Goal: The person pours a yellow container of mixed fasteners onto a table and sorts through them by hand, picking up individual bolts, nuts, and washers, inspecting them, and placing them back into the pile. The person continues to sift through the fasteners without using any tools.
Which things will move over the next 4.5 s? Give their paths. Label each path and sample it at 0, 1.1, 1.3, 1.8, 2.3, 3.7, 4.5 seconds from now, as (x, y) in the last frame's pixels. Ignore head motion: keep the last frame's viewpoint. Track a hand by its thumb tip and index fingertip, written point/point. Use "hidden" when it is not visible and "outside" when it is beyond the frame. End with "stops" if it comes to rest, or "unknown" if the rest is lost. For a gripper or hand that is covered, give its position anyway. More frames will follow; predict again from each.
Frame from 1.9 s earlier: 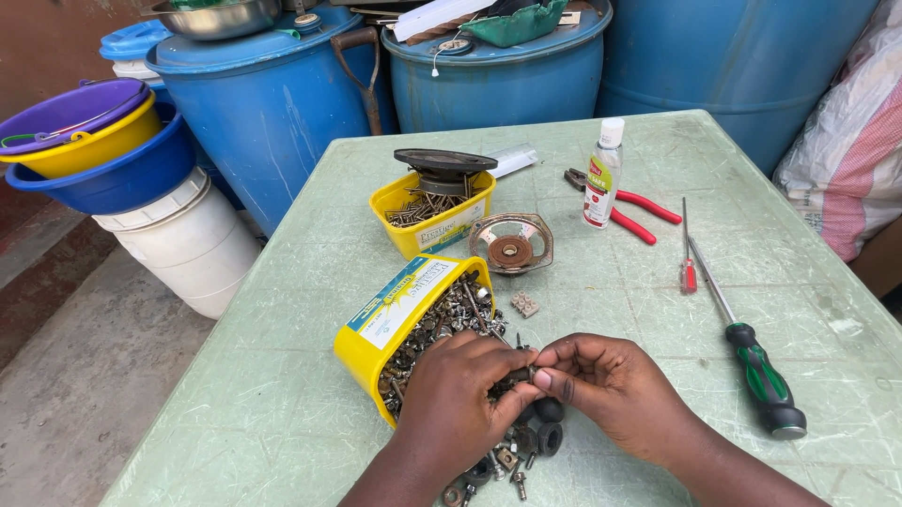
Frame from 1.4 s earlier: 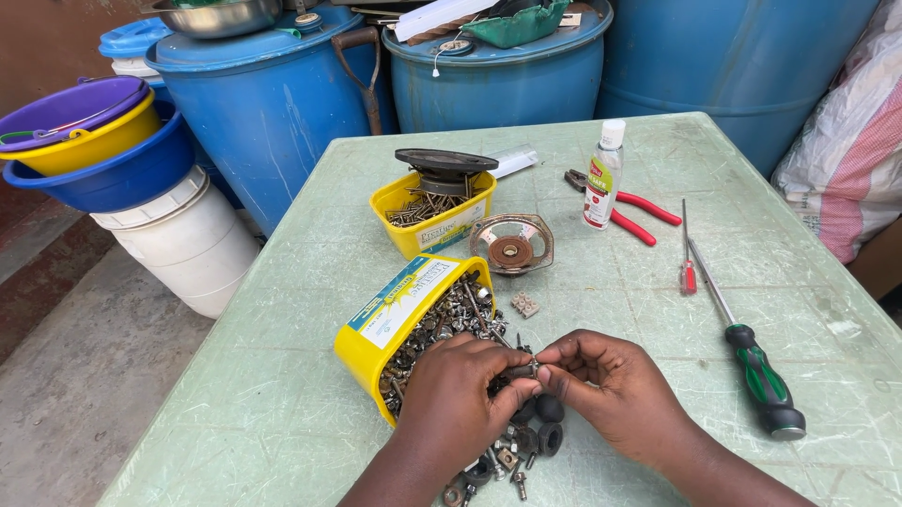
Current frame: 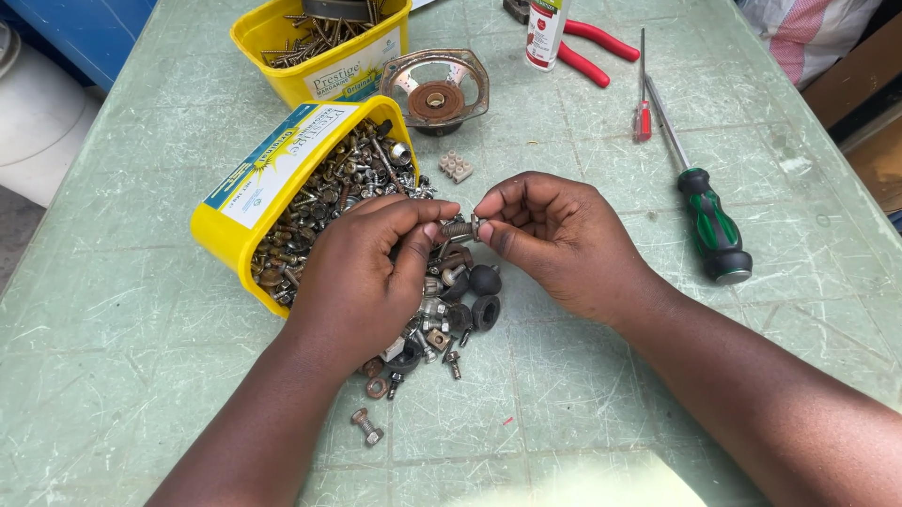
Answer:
left hand: (425, 222)/(460, 209) (467, 255)/(469, 226) (464, 251)/(469, 226) (457, 247)/(462, 223) (459, 235)/(480, 224) (457, 232)/(470, 214) (453, 241)/(470, 209)

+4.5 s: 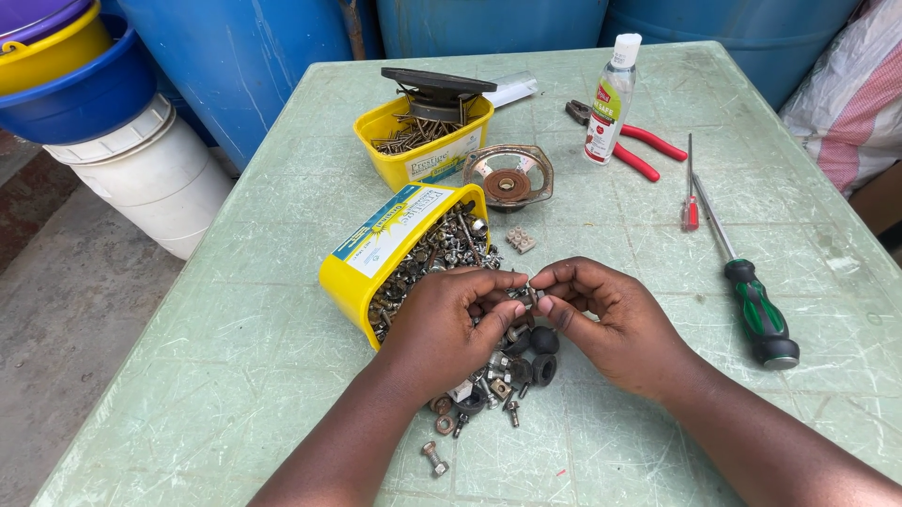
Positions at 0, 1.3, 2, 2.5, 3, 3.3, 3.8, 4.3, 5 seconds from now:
thin metal screw: hidden hidden (524, 301) (525, 298) (520, 307) (523, 298) (543, 303) hidden hidden
pile of mixed bolts, nuts and washers: (465, 304) (465, 304) (465, 304) (465, 304) (465, 304) (465, 304) (465, 304) (474, 314) (472, 326)
left hand: (510, 305)/(527, 278) (471, 279)/(501, 256) (505, 304)/(513, 300) (514, 302)/(518, 302) (522, 318)/(523, 299) (529, 309)/(526, 288) (475, 261)/(503, 233) (458, 269)/(471, 241) (423, 252)/(390, 216)
right hand: (540, 305)/(529, 287) (512, 308)/(511, 306) (533, 307)/(530, 297) (536, 300)/(525, 291) (528, 304)/(515, 295) (530, 307)/(522, 291) (561, 290)/(558, 290) (429, 370)/(433, 344) (504, 351)/(495, 332)

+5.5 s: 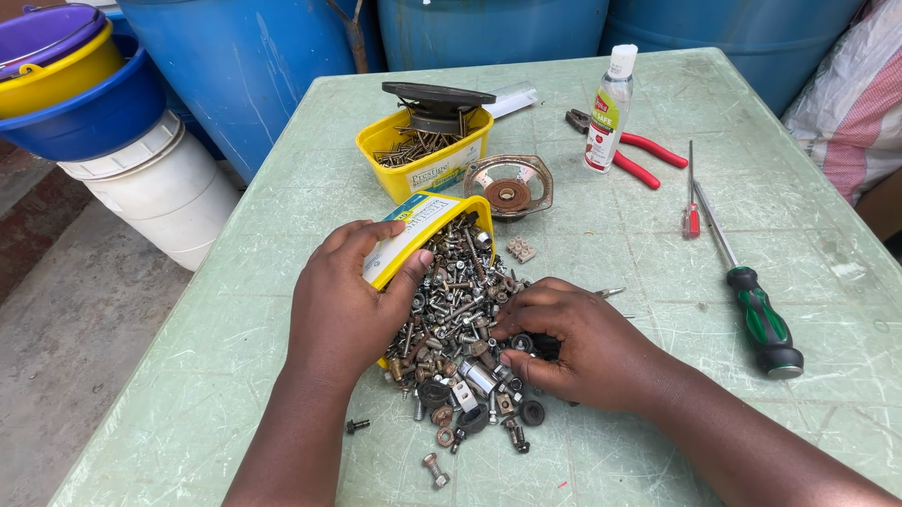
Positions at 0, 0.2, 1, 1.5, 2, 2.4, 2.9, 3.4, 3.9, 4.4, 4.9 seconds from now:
yellow plastic tub of mixed fasteners: (411, 258) (413, 258) (409, 254) (409, 251) (407, 250) (408, 251) (408, 252) (404, 257) (388, 252) stops
pile of mixed bolts, nuts and washers: (465, 331) (464, 331) (460, 329) (458, 327) (456, 327) (456, 327) (453, 328) (449, 334) (451, 345) (461, 337) (468, 338)
left hand: (423, 255)/(400, 227) (422, 255)/(399, 227) (403, 235)/(398, 224) (401, 234)/(396, 224) (402, 234)/(395, 224) (406, 239)/(394, 225) (406, 239)/(401, 226) (405, 240)/(401, 228) (447, 275)/(460, 263) (449, 304)/(464, 272) (448, 308)/(452, 249)
right hand: (500, 358)/(492, 339) (494, 342)/(489, 327) (485, 265)/(477, 258) (485, 267)/(477, 259) (486, 266)/(476, 256) (476, 267)/(468, 260) (460, 298)/(460, 287) (460, 300)/(460, 289) (464, 306)/(454, 285) (465, 290)/(465, 282) (458, 299)/(460, 271)

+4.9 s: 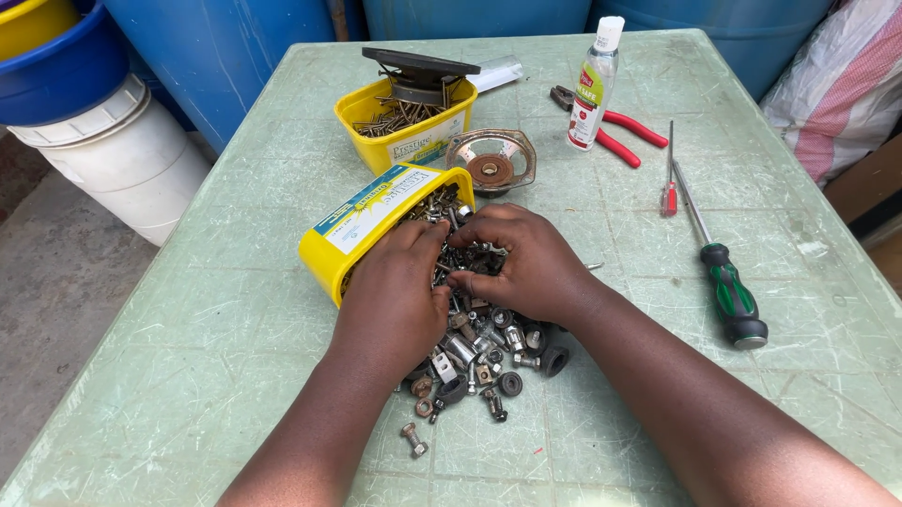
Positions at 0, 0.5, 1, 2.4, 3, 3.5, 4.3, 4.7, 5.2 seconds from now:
left hand: (439, 282)/(444, 223) (437, 291)/(458, 248) (446, 278)/(459, 220) (434, 268)/(461, 234) (437, 268)/(468, 234) (436, 267)/(467, 235) (450, 289)/(462, 255) (453, 292)/(464, 260) (455, 296)/(467, 263)
right hand: (450, 274)/(452, 246) (461, 285)/(468, 281) (485, 281)/(478, 277) (491, 279)/(489, 276) (486, 276)/(486, 272) (488, 274)/(484, 268) (485, 265)/(492, 255) (481, 265)/(481, 240) (484, 266)/(487, 248)

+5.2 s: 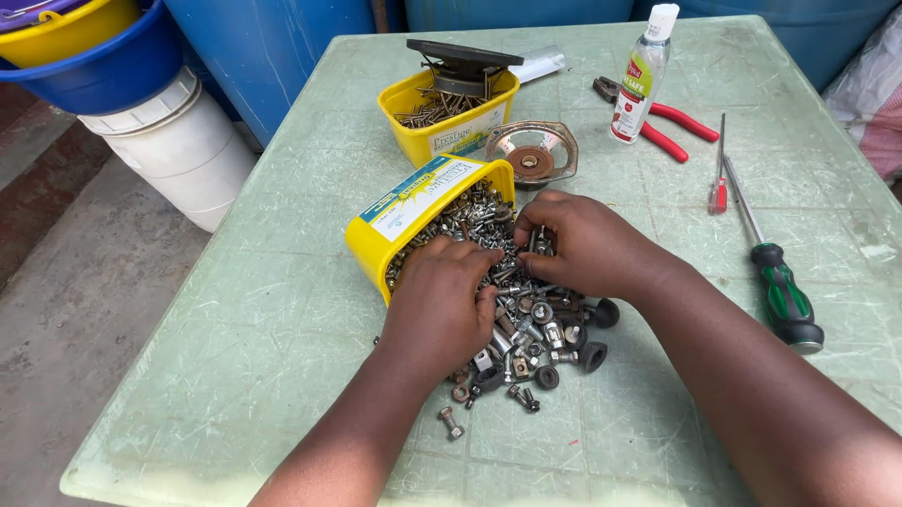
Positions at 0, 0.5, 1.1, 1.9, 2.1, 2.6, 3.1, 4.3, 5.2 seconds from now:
yellow plastic tub of mixed fasteners: (424, 217) (424, 217) (424, 217) (424, 217) (424, 217) (424, 217) (424, 217) (432, 224) (444, 206)
left hand: (489, 287)/(502, 256) (494, 291)/(502, 264) (495, 282)/(505, 267) (497, 283)/(505, 260) (501, 283)/(510, 255) (526, 296)/(529, 253) (517, 305)/(539, 276) (404, 228)/(342, 219) (435, 237)/(376, 189)
right hand: (519, 259)/(523, 241) (519, 261)/(522, 242) (536, 259)/(538, 252) (543, 260)/(546, 248) (545, 283)/(542, 271) (535, 306)/(528, 284) (547, 319)/(528, 294) (520, 161)/(523, 183) (524, 185)/(513, 203)

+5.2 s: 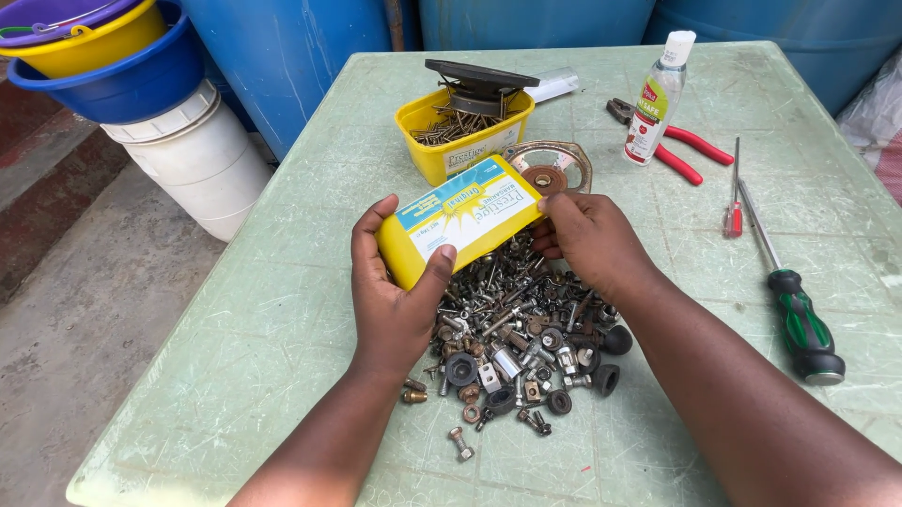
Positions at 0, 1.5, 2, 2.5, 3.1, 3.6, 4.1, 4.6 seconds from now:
left hand: (450, 251)/(392, 200) (435, 250)/(386, 207) (437, 250)/(387, 207) (438, 251)/(388, 208) (436, 249)/(386, 207) (452, 262)/(395, 208) (454, 265)/(392, 209) (454, 264)/(408, 223)

